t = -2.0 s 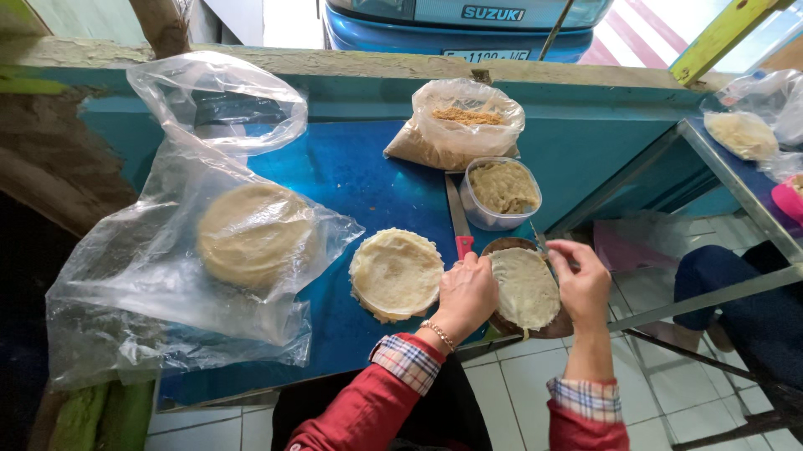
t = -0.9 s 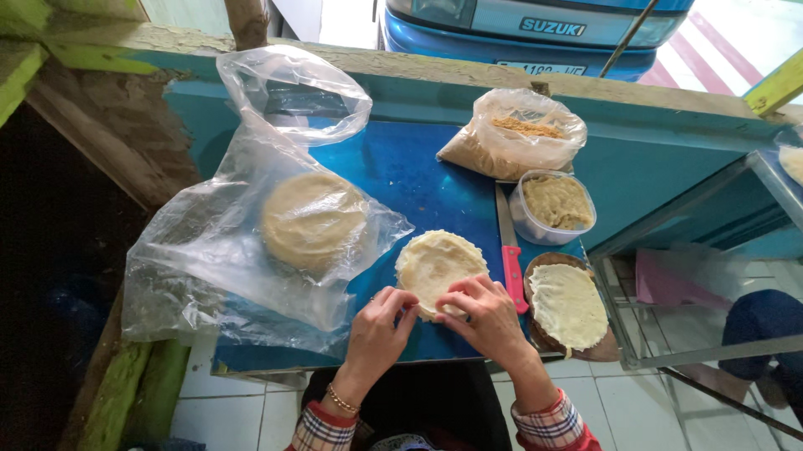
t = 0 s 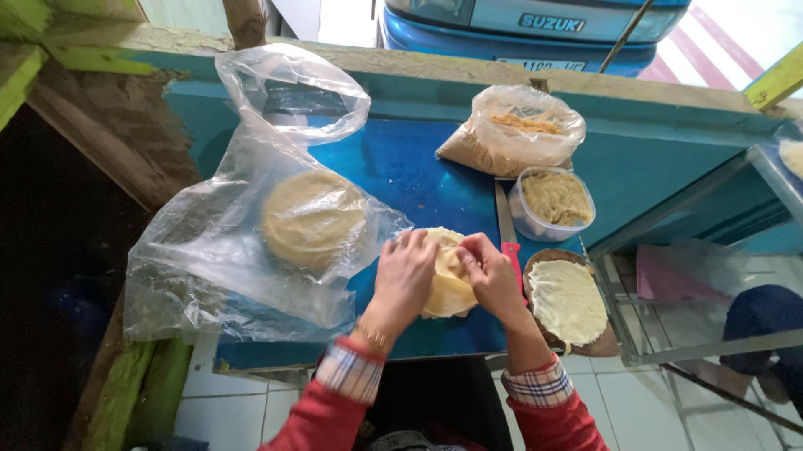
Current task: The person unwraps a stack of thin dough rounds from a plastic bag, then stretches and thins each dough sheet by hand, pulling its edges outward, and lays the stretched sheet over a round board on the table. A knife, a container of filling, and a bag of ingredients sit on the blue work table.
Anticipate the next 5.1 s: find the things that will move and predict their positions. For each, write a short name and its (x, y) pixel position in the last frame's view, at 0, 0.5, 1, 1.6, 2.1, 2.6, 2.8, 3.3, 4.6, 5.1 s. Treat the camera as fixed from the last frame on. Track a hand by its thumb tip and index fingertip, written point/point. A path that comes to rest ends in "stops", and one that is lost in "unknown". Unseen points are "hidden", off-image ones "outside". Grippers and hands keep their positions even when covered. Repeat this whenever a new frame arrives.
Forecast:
thin round dough sheet: (447, 273) (447, 277) (436, 254) (436, 222) (484, 185) (591, 307) (604, 323) (572, 301) (565, 299) (565, 299)
left hand: (427, 264)/(432, 250) (438, 250)/(435, 242) (448, 309)/(452, 288) (444, 309)/(451, 291) (446, 309)/(452, 292) (575, 289)/(576, 277) (587, 301)/(587, 289) (553, 268)/(560, 251) (424, 303)/(423, 300) (427, 294)/(419, 253)
right hand: (460, 249)/(461, 248) (456, 253)/(460, 246) (440, 228)/(447, 225) (429, 194)/(436, 187) (488, 158)/(494, 150) (621, 283)/(622, 276) (639, 296)/(638, 289) (587, 273)/(588, 267) (453, 308)/(455, 300) (449, 281)/(451, 274)

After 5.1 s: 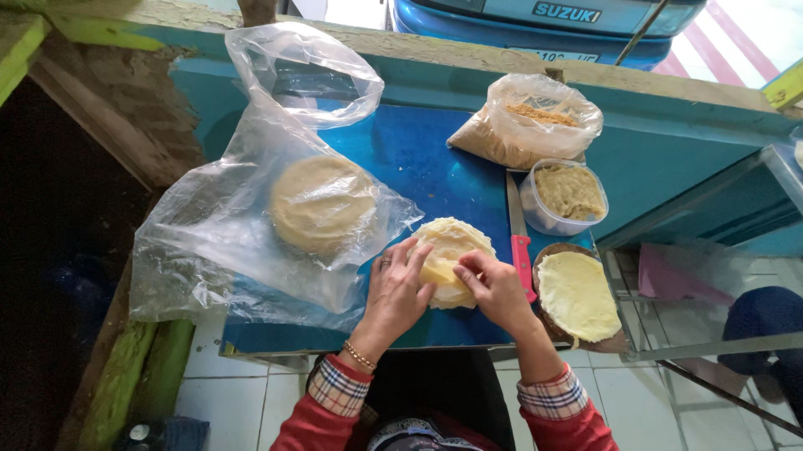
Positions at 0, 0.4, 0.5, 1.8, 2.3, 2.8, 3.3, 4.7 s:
thin round dough sheet: (447, 263) (457, 258) (459, 258) (519, 201) (443, 275) (440, 282) (438, 284) (446, 287)
left hand: (434, 284)/(429, 243) (433, 290)/(441, 266) (432, 290)/(440, 272) (442, 287)/(445, 273) (412, 253)/(450, 249) (406, 272)/(440, 262) (432, 308)/(425, 289) (431, 280)/(436, 284)
right hand: (457, 271)/(459, 265) (486, 243)/(482, 246) (489, 240)/(484, 242) (540, 169)/(554, 168) (444, 315)/(442, 302) (429, 319)/(436, 308) (442, 307)/(439, 305) (460, 277)/(465, 273)

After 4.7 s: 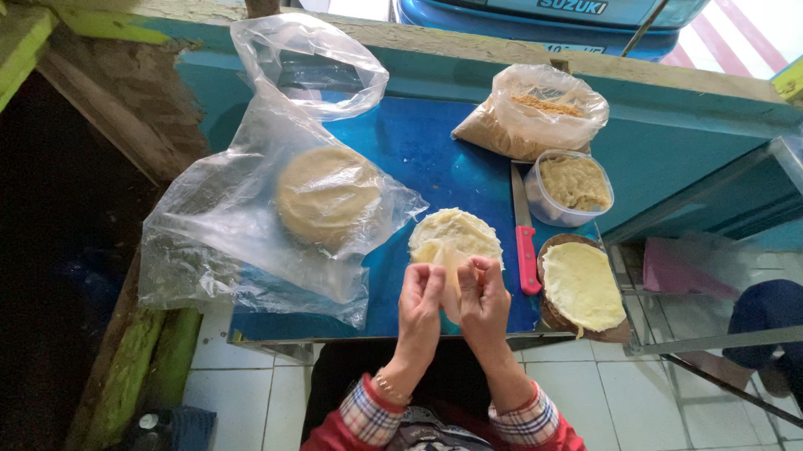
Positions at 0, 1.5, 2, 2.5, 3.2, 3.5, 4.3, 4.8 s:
thin round dough sheet: (452, 278) (477, 314) (484, 321) (475, 323) (509, 297) (542, 301) (577, 284) (583, 284)
thin round dough sheet: hidden (452, 316) (462, 325) (467, 326) (443, 299) (434, 298) (410, 278) (413, 277)
left hand: (436, 272)/(442, 276) (446, 282)/(447, 285) (452, 278)/(456, 289) (460, 290)/(457, 294) (405, 275)/(409, 283) (389, 274)/(395, 284) (400, 280)/(400, 290) (404, 281)/(404, 290)
right hand: (466, 269)/(470, 265) (486, 279)/(488, 282) (495, 285)/(494, 285) (476, 290)/(480, 285) (538, 274)/(545, 273) (590, 265)/(589, 264) (614, 255)/(616, 252) (619, 273)/(633, 264)

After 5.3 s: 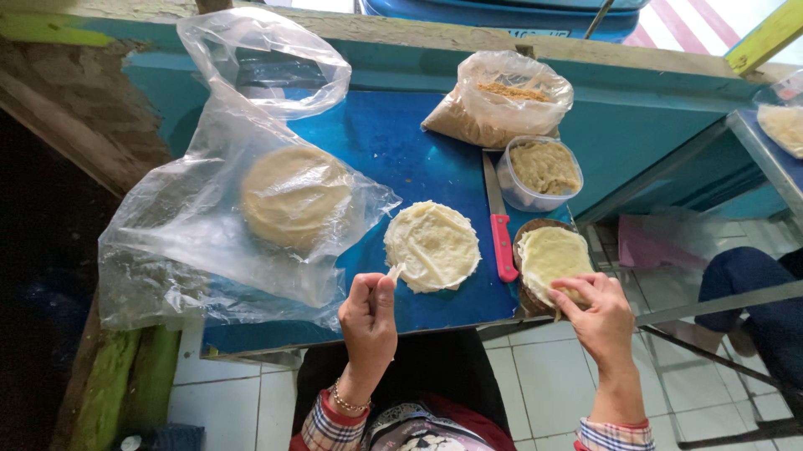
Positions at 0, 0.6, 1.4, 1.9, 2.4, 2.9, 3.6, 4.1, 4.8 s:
thin round dough sheet: (394, 277) (399, 279) (435, 329) (559, 265) stops
left hand: (387, 279)/(388, 289) (398, 281)/(398, 289) (418, 290)/(423, 295) (548, 227)/(545, 225) (533, 275)/(540, 279) (526, 289)/(537, 288) (486, 311)/(503, 302) (410, 280)/(413, 271) (421, 255)/(421, 249)
right hand: (553, 294)/(560, 285) (546, 306)/(550, 295) (473, 314)/(466, 307) (593, 240)/(591, 232) (587, 300)/(582, 287) (589, 314)/(580, 295) (575, 280)/(569, 268) (446, 280)/(448, 271) (452, 227)/(456, 219)

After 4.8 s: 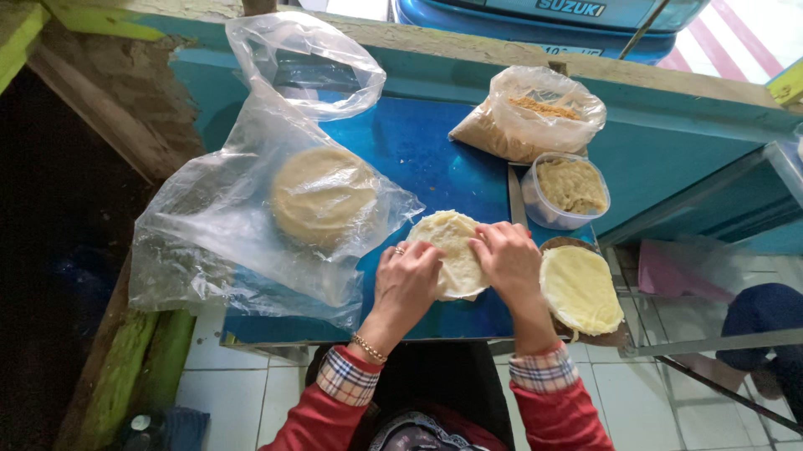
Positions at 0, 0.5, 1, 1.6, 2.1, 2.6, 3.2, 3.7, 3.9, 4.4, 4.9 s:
thin round dough sheet: (454, 253) (457, 256) (461, 255) (466, 255) (469, 257) (467, 254) (475, 258) (467, 253) stops
left hand: (441, 265)/(442, 258) (446, 225)/(446, 222) (451, 223)/(452, 225) (458, 237)/(460, 213) (471, 246)/(456, 241) (488, 251)/(473, 250) (468, 253)/(463, 244) (448, 243)/(446, 243) (446, 239)/(445, 239) (433, 227)/(432, 229) (416, 231)/(421, 236)
right hand: (474, 239)/(478, 231) (465, 228)/(469, 227) (470, 231)/(472, 217) (481, 227)/(479, 227) (475, 222)/(471, 221) (485, 220)/(488, 206) (494, 250)/(493, 253) (466, 265)/(479, 240) (468, 240)/(470, 232) (482, 223)/(480, 226) (474, 219)/(472, 220)

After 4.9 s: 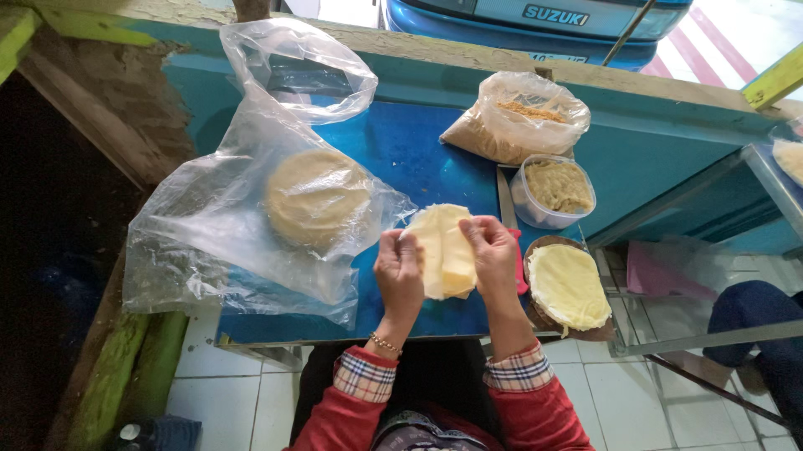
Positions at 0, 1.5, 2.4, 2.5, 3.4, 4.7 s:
thin round dough sheet: (458, 254) (564, 272) (563, 288) (562, 287) (563, 287) (571, 275)
thin round dough sheet: (428, 254) (394, 300) (398, 301) (397, 299) (411, 296) (504, 321)
left hand: (408, 233)/(413, 238) (379, 268)/(384, 273) (385, 271)/(388, 278) (384, 270)/(387, 277) (405, 270)/(406, 275) (514, 273)/(520, 285)
right hand: (464, 221)/(463, 222) (549, 295)/(549, 272) (608, 298)/(611, 296) (601, 298)/(607, 299) (599, 292)/(614, 303) (544, 338)/(522, 297)

